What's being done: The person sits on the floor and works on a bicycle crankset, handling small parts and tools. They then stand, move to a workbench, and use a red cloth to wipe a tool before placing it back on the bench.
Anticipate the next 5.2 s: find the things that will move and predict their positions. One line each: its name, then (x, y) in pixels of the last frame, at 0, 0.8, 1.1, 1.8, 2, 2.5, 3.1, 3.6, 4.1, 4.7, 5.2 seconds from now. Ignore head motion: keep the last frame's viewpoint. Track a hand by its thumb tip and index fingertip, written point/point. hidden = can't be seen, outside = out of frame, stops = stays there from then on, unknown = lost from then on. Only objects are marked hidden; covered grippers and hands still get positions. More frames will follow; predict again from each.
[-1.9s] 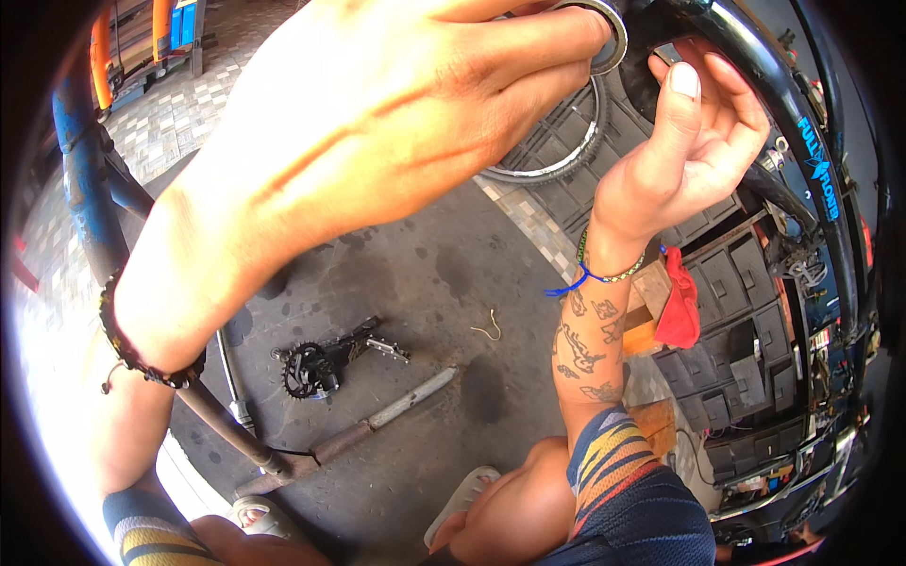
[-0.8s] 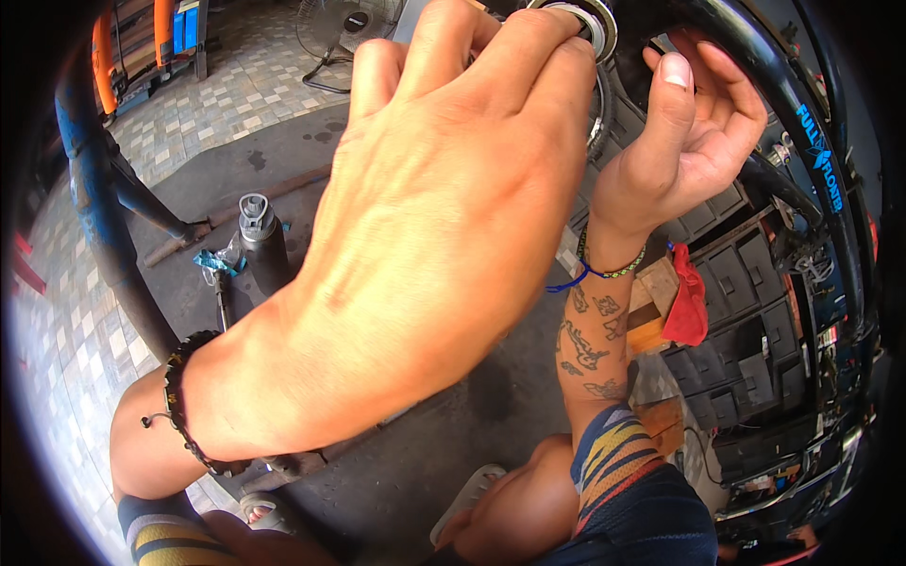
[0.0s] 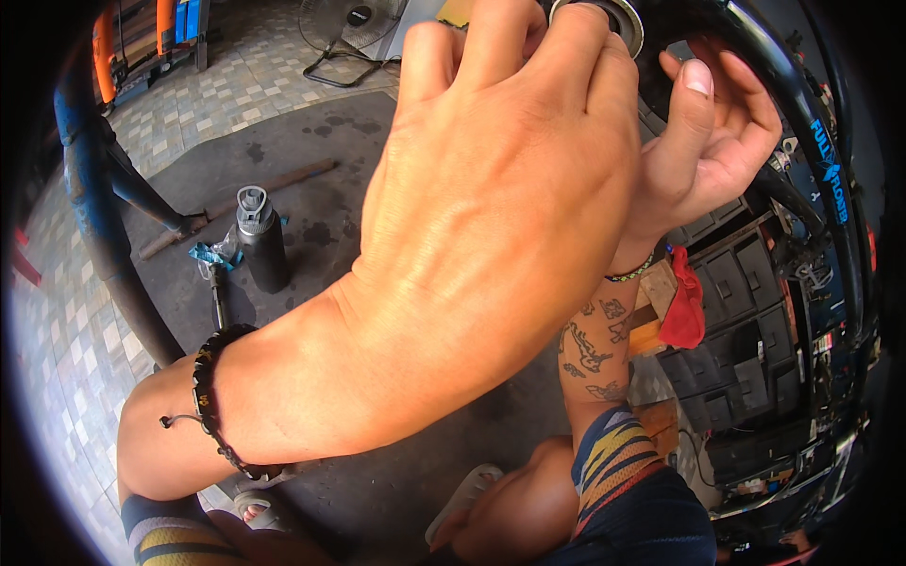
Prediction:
thin metal spacer ring: (600, 24) (591, 21) (585, 26) (582, 28) (582, 23) (586, 25) (595, 20) (589, 18) (591, 23) (604, 22) (594, 21)
left hand: (574, 148)/(652, 86) (435, 80)/(584, 43) (556, 28)/(525, 15) (578, 31)/(535, 30) (588, 35)/(525, 20) (610, 39)/(533, 22) (599, 3)/(552, 1) (511, 96)/(589, 59) (492, 96)/(591, 44) (496, 159)/(599, 55) (544, 163)/(602, 45)
right hand: (700, 66)/(730, 55) (595, 18)/(706, 31) (596, 28)/(706, 32) (580, 27)/(703, 36) (594, 35)/(708, 30) (624, 37)/(722, 29) (610, 25)/(721, 34) (614, 31)/(710, 30) (635, 40)/(703, 34) (634, 40)/(703, 32) (626, 39)/(704, 31)

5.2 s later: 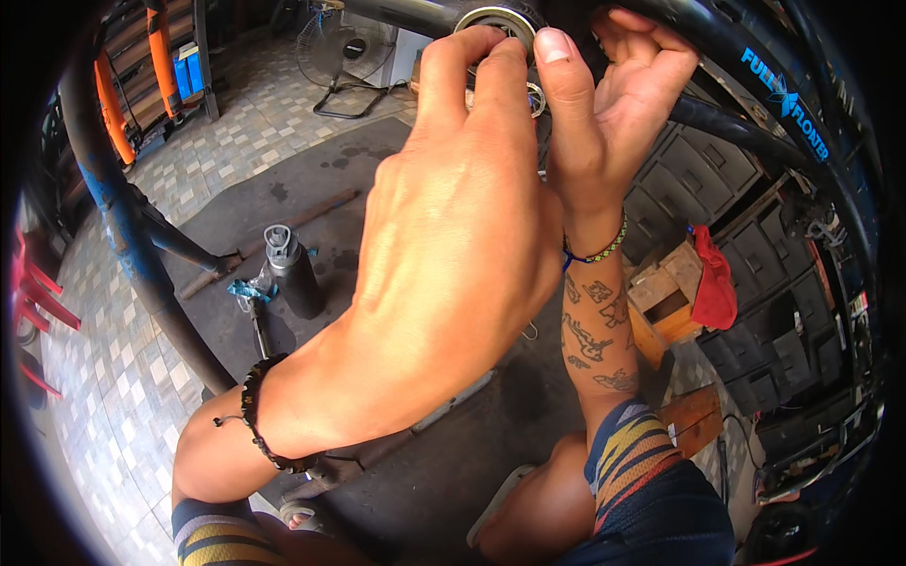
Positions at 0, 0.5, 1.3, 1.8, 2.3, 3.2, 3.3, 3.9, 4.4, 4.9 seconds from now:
small orange wooden stool: (694, 417) (694, 417) (694, 417) (694, 417) (694, 417) (694, 417) (694, 417) (694, 417) (671, 446) (672, 430)
left hand: (493, 176)/(520, 57) (534, 202)/(529, 49) (476, 216)/(501, 185) (435, 413)/(443, 382) (415, 386)/(431, 356) (365, 406)/(368, 389) (369, 404)/(372, 387) (391, 392)/(388, 381) (377, 343)/(375, 328) (344, 346)/(341, 328)
right hand: (543, 42)/(623, 4) (548, 47)/(626, 5) (636, 42)/(634, 13) (612, 42)/outside (397, 63)/(428, 45) (607, 476)/(610, 470) (611, 488)/(614, 484) (611, 466)/(618, 463) (625, 498)/(631, 492) (639, 470)/(644, 465)

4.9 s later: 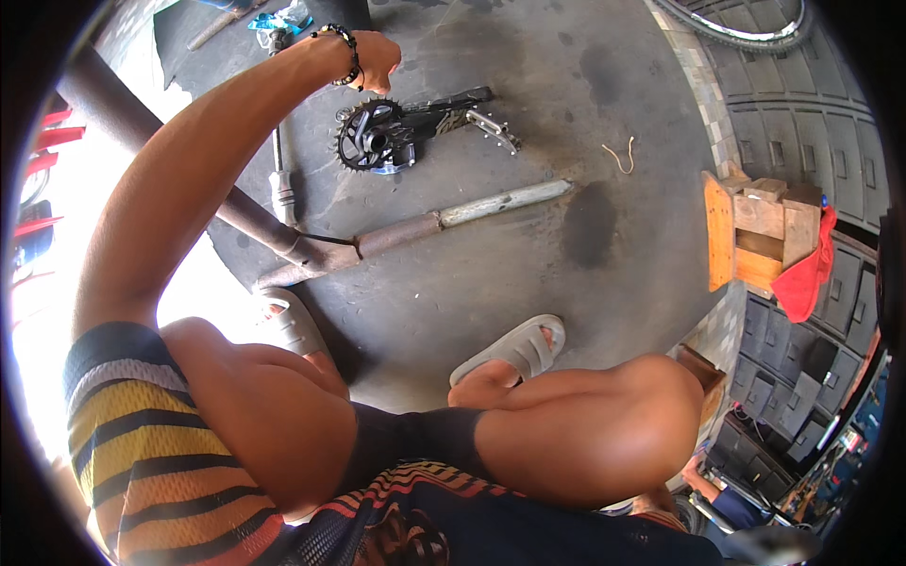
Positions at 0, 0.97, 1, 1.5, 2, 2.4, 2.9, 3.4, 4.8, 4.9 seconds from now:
small orange wooden stool: (701, 382) (708, 436) (679, 394) stops
left hand: (386, 88)/(390, 66) (403, 49)/(411, 36) (411, 46)/(420, 32) outside unknown
right hand: (644, 388)/(649, 385) (671, 264)/(675, 268) (666, 242)/(670, 247) unknown

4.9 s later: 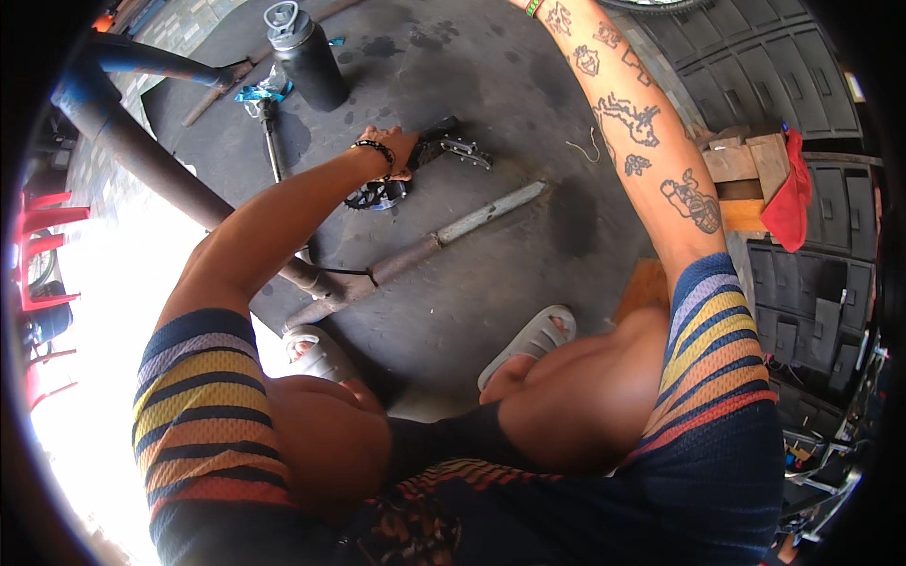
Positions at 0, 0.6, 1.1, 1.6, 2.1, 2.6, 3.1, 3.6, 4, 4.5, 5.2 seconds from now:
black crank arm with chainring and pedal: (382, 181) (377, 167) (342, 170) (349, 173) (400, 215) (364, 294) (239, 244) (177, 221) (177, 217) (306, 178) (327, 195)
black crank arm with pedal: (428, 144) (421, 148) (380, 141) (385, 146) (445, 179) (425, 236) (260, 173) (191, 164) (228, 130) (351, 105) (376, 125)
left hand: (409, 179)/(411, 141) (404, 174)/(399, 157) (369, 168)/(364, 145) (380, 164)/(376, 144) (453, 190)/(442, 188) (450, 229)/(449, 227) (288, 212)/(300, 178) (244, 196)/(262, 171) (284, 150)/(306, 131) (357, 124)/(364, 115) (393, 112)/(394, 111)
right hand: outside outside outside outside outside outside (401, 122)/(403, 111) (340, 158)/(336, 150) (342, 152)/(335, 146) (429, 28)/(409, 55) (391, 68)/(387, 105)

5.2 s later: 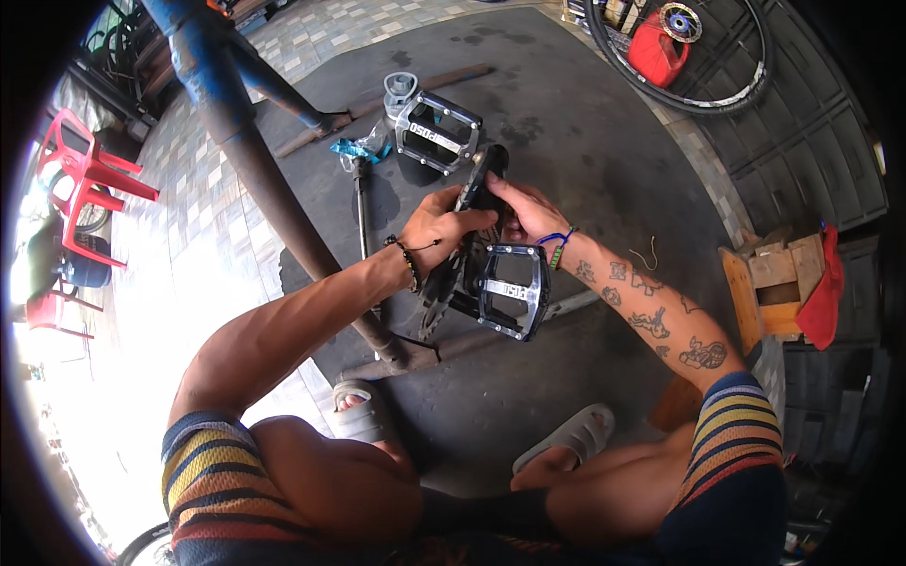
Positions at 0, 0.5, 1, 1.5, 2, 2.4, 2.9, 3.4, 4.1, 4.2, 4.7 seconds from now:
black crank arm with chainring and pedal: (444, 283) (425, 288) (450, 289) (501, 285) (537, 222) (616, 138) (677, 176) (848, 327) hidden hidden hidden
black crank arm with pedal: (488, 226) (543, 216) (531, 231) (548, 245) (589, 198) (645, 174) (690, 176) (816, 278) hidden hidden hidden
long ratchet wrench with socket: (364, 226) (364, 226) (364, 226) (364, 226) (367, 248) (336, 287) (205, 294) (56, 302) (275, 434) (292, 431) (412, 456)
left hand: (495, 212)/(492, 208) (469, 216)/(442, 234) (513, 225)/(474, 232) (466, 272)/(472, 233) (376, 249)/(361, 252) (346, 235)/(353, 229) (192, 278)/(213, 294) unknown
right hand: (494, 168)/(484, 200) (521, 163)/(518, 191) (500, 189)/(496, 197) (520, 214)/(511, 214) (566, 175)/(576, 173) (613, 154)/(629, 134) (664, 180)/(674, 160) (714, 316)/(731, 296) unknown

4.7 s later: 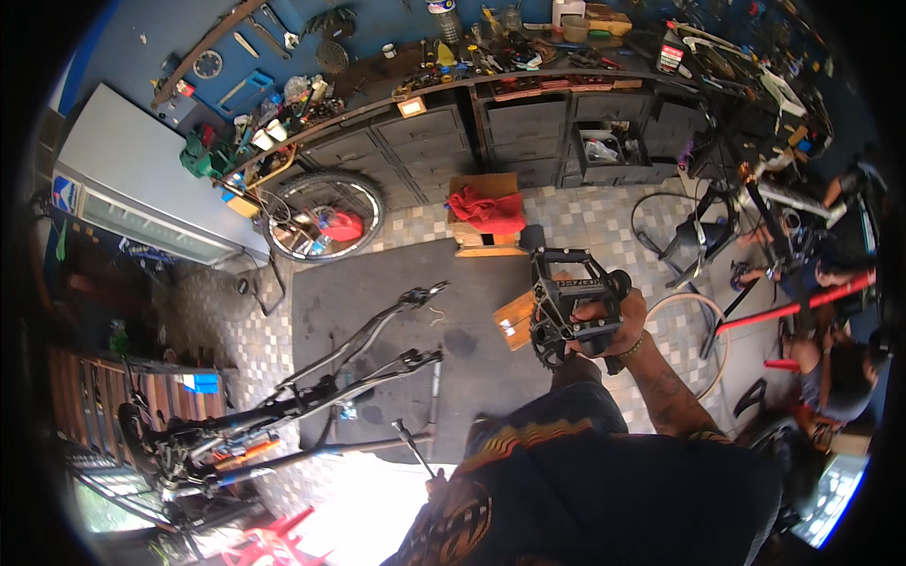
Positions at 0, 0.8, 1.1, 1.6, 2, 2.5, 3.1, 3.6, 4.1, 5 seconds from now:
black crank arm with chainring and pedal: (559, 333) (553, 157) (494, 121) (396, 153) (331, 199) (345, 294) (405, 369) (383, 370) (383, 370) hidden
black crank arm with pedal: (612, 311) (598, 136) (533, 77) (407, 116) (320, 161) (340, 276) (409, 354) (378, 353) (378, 353) hidden
long ratchet wrench with socket: (422, 460) hidden hidden hidden (544, 326) hidden hidden hidden hidden (307, 267)
left hand: (439, 466)/(441, 481) (502, 362)/(506, 379) (508, 347)/(517, 362) (537, 329)/(551, 338) (541, 304)/(556, 308) (429, 295)/(442, 297) (425, 309)/(435, 309) (407, 302)/(417, 303) (383, 307)/(391, 315) (302, 268)/(306, 279)
right hand: (569, 344)/(577, 319) (560, 125)/(565, 114) (486, 81)/(487, 67) (371, 135)/(366, 124) (288, 172)/(288, 169) (315, 298)/(309, 298) (405, 370)/(398, 377) (356, 310)/(367, 305) (320, 188)/(322, 190) (357, 102)/(359, 100)

